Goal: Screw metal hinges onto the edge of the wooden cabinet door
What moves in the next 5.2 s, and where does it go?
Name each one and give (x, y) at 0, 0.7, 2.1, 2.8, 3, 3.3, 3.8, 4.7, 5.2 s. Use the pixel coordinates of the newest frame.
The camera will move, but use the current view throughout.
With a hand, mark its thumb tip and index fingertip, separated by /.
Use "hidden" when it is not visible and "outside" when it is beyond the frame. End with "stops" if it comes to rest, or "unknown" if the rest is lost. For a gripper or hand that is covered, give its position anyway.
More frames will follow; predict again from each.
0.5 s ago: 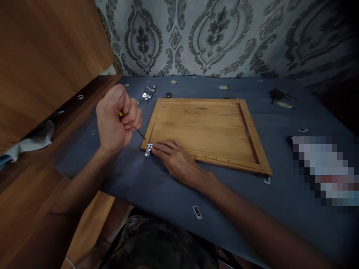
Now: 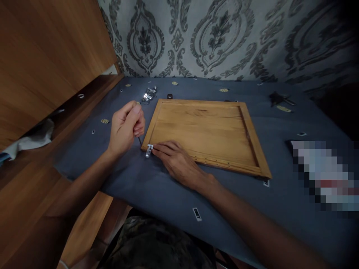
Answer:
yellow-handled screwdriver: (139, 138) (143, 141) (150, 142) (148, 142) (148, 142) (147, 143) (148, 142) (151, 146) (149, 143)
left hand: (146, 102)/(135, 122) (146, 103)/(135, 125) (157, 110)/(143, 127) (157, 108)/(139, 129) (155, 107)/(139, 129) (155, 109)/(138, 129) (154, 107)/(139, 126) (155, 110)/(147, 131) (155, 109)/(144, 130)

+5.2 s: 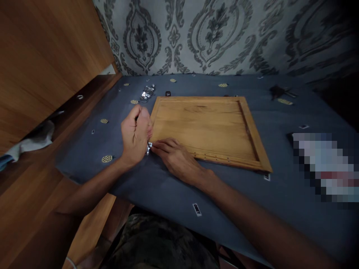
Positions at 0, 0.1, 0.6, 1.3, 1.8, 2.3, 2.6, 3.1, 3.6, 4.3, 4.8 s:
yellow-handled screwdriver: (145, 140) (145, 139) (141, 135) (138, 133) (126, 122) (124, 115) (123, 118) (120, 119) (128, 118) (160, 121) (165, 122)
left hand: (150, 105)/(141, 127) (150, 106)/(141, 127) (137, 93)/(128, 120) (132, 90)/(127, 117) (112, 77)/(117, 107) (113, 86)/(114, 99) (116, 92)/(114, 104) (113, 93)/(113, 105) (120, 94)/(120, 103) (131, 96)/(130, 95) (142, 101)/(140, 97)
right hand: (159, 155)/(149, 150) (159, 155)/(149, 150) (158, 155)/(148, 150) (158, 155)/(148, 151) (163, 151)/(151, 150) (159, 154)/(152, 145) (156, 155)/(150, 147) (144, 156)/(148, 146) (149, 145)/(149, 137) (164, 125)/(162, 129) (170, 124)/(168, 126)

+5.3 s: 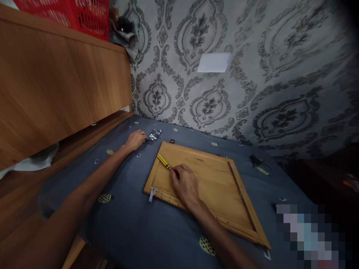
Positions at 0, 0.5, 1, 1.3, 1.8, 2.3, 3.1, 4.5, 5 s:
silver metal hinge: (149, 141) (148, 142) (161, 172) (167, 187) (171, 191) (169, 192) (168, 199) (162, 200) (161, 200)
left hand: (147, 141)/(147, 138) (145, 143)/(144, 142) (156, 167)/(153, 170) (153, 152)/(153, 151) (145, 149)/(145, 146) (139, 147)/(142, 147) (165, 221)/(161, 196) (159, 212)/(164, 198) (161, 216)/(162, 196)
right hand: (173, 171)/(171, 172) (174, 171)/(170, 172) (167, 175)/(161, 167) (171, 191)/(165, 191) (174, 195)/(170, 196) (172, 197)/(170, 199) (165, 203)/(166, 207) (169, 204)/(163, 201) (168, 207)/(162, 200)

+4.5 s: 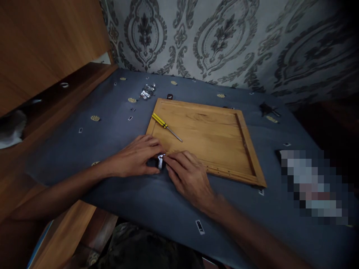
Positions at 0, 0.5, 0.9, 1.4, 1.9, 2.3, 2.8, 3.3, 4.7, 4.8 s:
left hand: (158, 171)/(163, 158) (161, 174)/(160, 156) (160, 170)/(159, 157) (159, 169)/(158, 157) (159, 170)/(159, 157) (161, 171)/(160, 157) (161, 169)/(159, 157) (157, 170)/(163, 142) (159, 169)/(166, 140) (159, 169)/(165, 140)

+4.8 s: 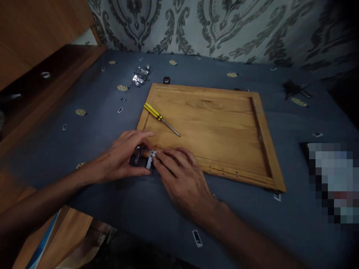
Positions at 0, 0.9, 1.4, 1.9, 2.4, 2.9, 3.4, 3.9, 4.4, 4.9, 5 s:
left hand: (150, 171)/(156, 136) (150, 170)/(155, 136) (151, 172)/(154, 136) (151, 171)/(155, 136) (150, 171)/(156, 138) (131, 124)/(132, 118) (147, 180)/(151, 149) (151, 174)/(152, 152) stops

